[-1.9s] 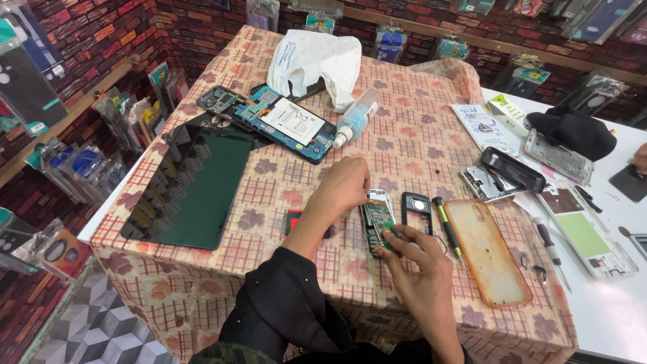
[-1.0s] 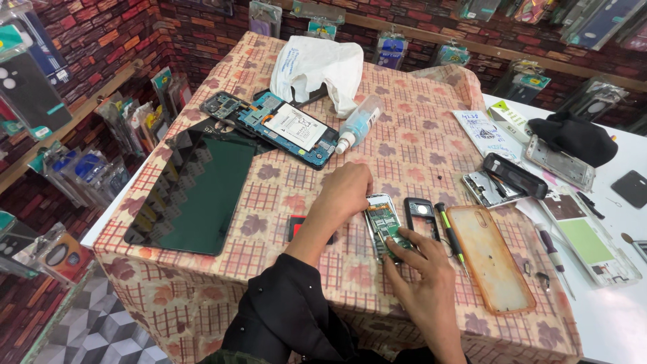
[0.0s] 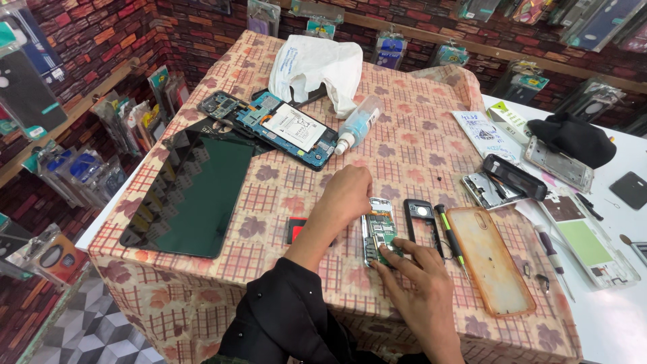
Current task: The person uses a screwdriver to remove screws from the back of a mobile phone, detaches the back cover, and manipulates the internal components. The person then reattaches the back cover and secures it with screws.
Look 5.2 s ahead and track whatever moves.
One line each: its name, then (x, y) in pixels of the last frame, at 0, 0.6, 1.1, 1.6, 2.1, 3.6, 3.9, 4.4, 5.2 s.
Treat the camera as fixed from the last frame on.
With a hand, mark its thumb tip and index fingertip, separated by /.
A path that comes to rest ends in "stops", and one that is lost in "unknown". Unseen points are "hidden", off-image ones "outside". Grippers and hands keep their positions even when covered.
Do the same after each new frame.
left hand: (363, 201)/(365, 197) (365, 199)/(365, 194) (360, 197)/(363, 196) (361, 200)/(363, 196) (362, 200)/(364, 196) (379, 220)/(375, 191) (379, 220)/(374, 195) (379, 223)/(372, 198) (377, 202)/(369, 199)
right hand: (379, 266)/(384, 247) (376, 267)/(380, 248) (382, 261)/(388, 243) (378, 268)/(384, 252) (377, 267)/(382, 249) (372, 265)/(380, 250) (373, 265)/(379, 250) (424, 250)/(440, 233) (415, 256)/(429, 243)

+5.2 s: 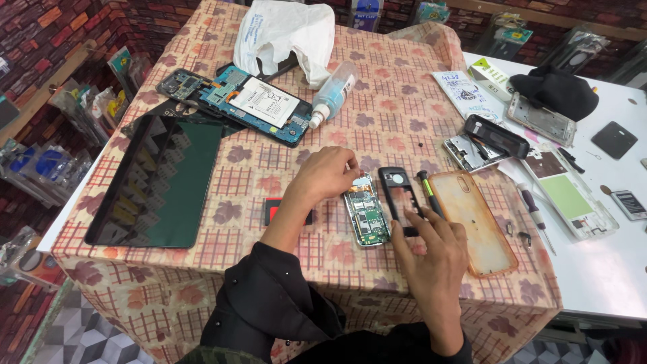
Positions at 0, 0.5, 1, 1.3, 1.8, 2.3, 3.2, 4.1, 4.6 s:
small phone with exposed green circuit board: (366, 211) (369, 210) (368, 210) (368, 208) (368, 209) (367, 209) (394, 188) (393, 180) (389, 176)
black phone back frame: (400, 200) (370, 208) (369, 208) (369, 207) (368, 208) (367, 208) (394, 186) (393, 178) (389, 174)
left hand: (357, 174)/(349, 172) (360, 156)/(346, 171) (360, 164)/(346, 172) (360, 165)/(347, 172) (363, 178)/(349, 176) (362, 179)/(350, 176) (400, 163)/(405, 148) (402, 166)/(400, 157) (394, 149)/(399, 140)
right hand: (396, 227)/(410, 212) (363, 237)/(381, 221) (363, 237)/(380, 219) (365, 237)/(382, 218) (362, 238)/(380, 219) (357, 243)/(382, 226) (407, 167)/(406, 147) (406, 168)/(409, 162) (411, 158)/(412, 154)

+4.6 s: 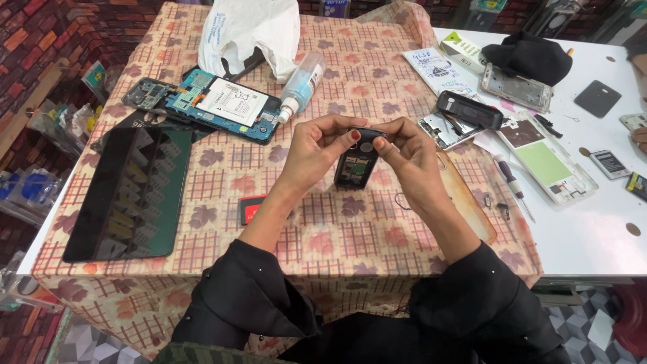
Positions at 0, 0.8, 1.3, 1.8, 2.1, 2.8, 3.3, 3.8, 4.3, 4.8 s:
small phone with exposed green circuit board: (357, 162) (353, 158) (342, 130) (371, 108) (361, 107) (369, 106) (385, 116) (366, 123) (352, 122) (336, 132)
black phone back frame: (357, 160) (353, 156) (341, 128) (371, 106) (361, 105) (369, 104) (386, 114) (366, 121) (352, 120) (336, 130)
left hand: (358, 133)/(363, 124) (364, 141)/(360, 131) (330, 111)/(331, 94) (359, 146)/(363, 126) (364, 147)/(351, 148) (355, 137)/(346, 164) (366, 151)/(343, 160) (331, 122)/(349, 133) (339, 123)/(344, 115) (330, 129)/(327, 119)
right hand: (376, 141)/(377, 137) (370, 141)/(369, 132) (356, 157)/(344, 151) (377, 137)/(367, 134) (372, 141)/(360, 140) (372, 146)/(361, 140) (374, 147)/(367, 135) (368, 158)/(360, 137) (384, 148)/(380, 131) (397, 176)/(415, 175)

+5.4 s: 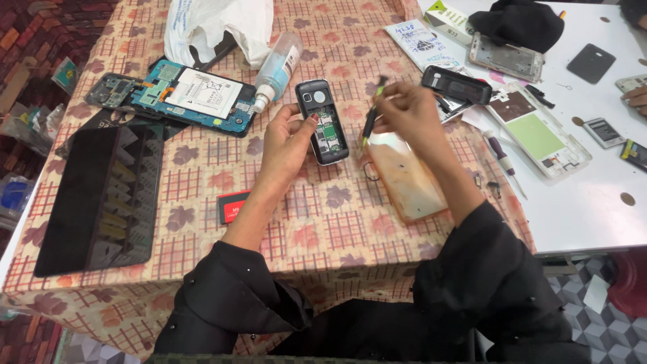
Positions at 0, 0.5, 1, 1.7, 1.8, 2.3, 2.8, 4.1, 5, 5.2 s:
small phone with exposed green circuit board: (322, 122) (340, 146) (349, 155) (345, 162) (347, 158) (351, 156) (351, 159) (350, 161) stops
black phone back frame: (322, 120) (340, 144) (349, 153) (345, 160) (347, 157) (351, 155) (351, 158) (350, 159) stops
green and black screwdriver: (371, 118) (427, 120) (430, 116) (435, 119) (437, 117) (440, 126) (436, 130) (410, 164) (407, 171) (411, 162)
left hand: (314, 118)/(311, 110) (333, 139)/(334, 130) (341, 148)/(341, 133) (339, 155)/(336, 137) (341, 152)/(336, 136) (346, 148)/(341, 128) (343, 156)/(340, 133) (345, 157)/(341, 135) (340, 159)/(333, 134) (340, 158)/(332, 132)
right hand: (376, 98)/(376, 99) (434, 106)/(428, 98) (427, 113)/(425, 109) (422, 144)/(424, 130) (422, 144)/(423, 132) (427, 146)/(428, 140) (425, 147)/(426, 140) (416, 169)/(401, 159) (416, 174)/(406, 162) (416, 170)/(410, 158)

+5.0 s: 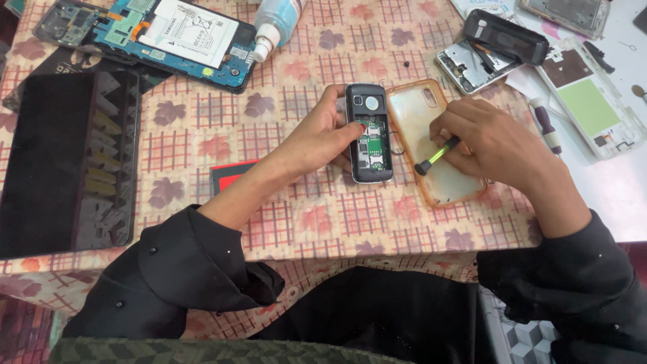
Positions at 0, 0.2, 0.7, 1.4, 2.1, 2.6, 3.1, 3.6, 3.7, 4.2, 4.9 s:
small phone with exposed green circuit board: (369, 133) (368, 133) (365, 131) (363, 127) (364, 126) (360, 122) (358, 124) (360, 123) (359, 123) (362, 126) (369, 129)
black phone back frame: (369, 131) (368, 131) (365, 129) (363, 125) (364, 124) (360, 120) (358, 122) (360, 121) (359, 121) (362, 124) (369, 127)
green and black screwdriver: (445, 149) (453, 138) (417, 149) (416, 150) (418, 150) (421, 157) (409, 156) (407, 152) (405, 156) (431, 134) (417, 153)
left hand: (361, 126)/(352, 93) (360, 125)/(351, 91) (356, 124)/(345, 95) (352, 122)/(345, 98) (351, 121)/(343, 98) (351, 118)/(337, 85) (351, 116)/(323, 72) (359, 135)/(329, 72) (360, 135)/(330, 71) (352, 133)/(339, 81) (354, 131)/(352, 84)
right hand: (451, 149)/(441, 134) (452, 145)/(446, 130) (418, 162)/(409, 154) (417, 162)/(410, 150) (417, 162)/(410, 148) (418, 173)/(409, 158) (403, 176)/(408, 158) (405, 171)/(405, 155) (404, 173)/(402, 156) (420, 153)/(421, 150) (410, 170)/(399, 157)

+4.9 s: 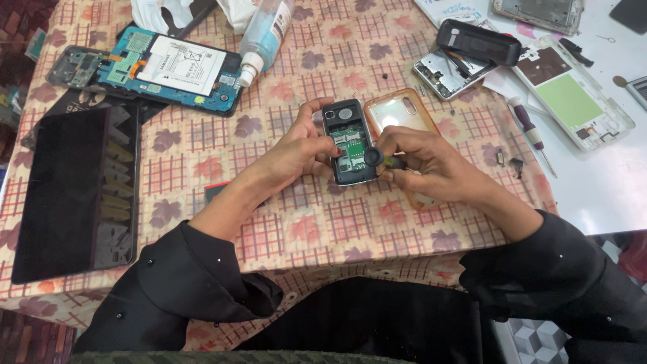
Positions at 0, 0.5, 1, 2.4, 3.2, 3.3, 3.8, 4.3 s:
green and black screwdriver: (392, 162) (390, 161) (393, 163) (407, 155) (411, 178) (411, 177) (408, 176) (400, 161)
left hand: (334, 145)/(330, 102) (336, 157)/(333, 99) (336, 152)/(329, 101) (332, 152)/(321, 99) (330, 161)/(337, 92) (332, 162)/(338, 93) (331, 164)/(340, 94) (340, 169)/(341, 101)
right hand: (388, 178)/(376, 167) (387, 178)/(380, 174) (389, 180)/(378, 171) (394, 174)/(387, 173) (404, 196)/(391, 181) (407, 194)/(393, 181) (409, 189)/(401, 180) (399, 179)/(391, 167)

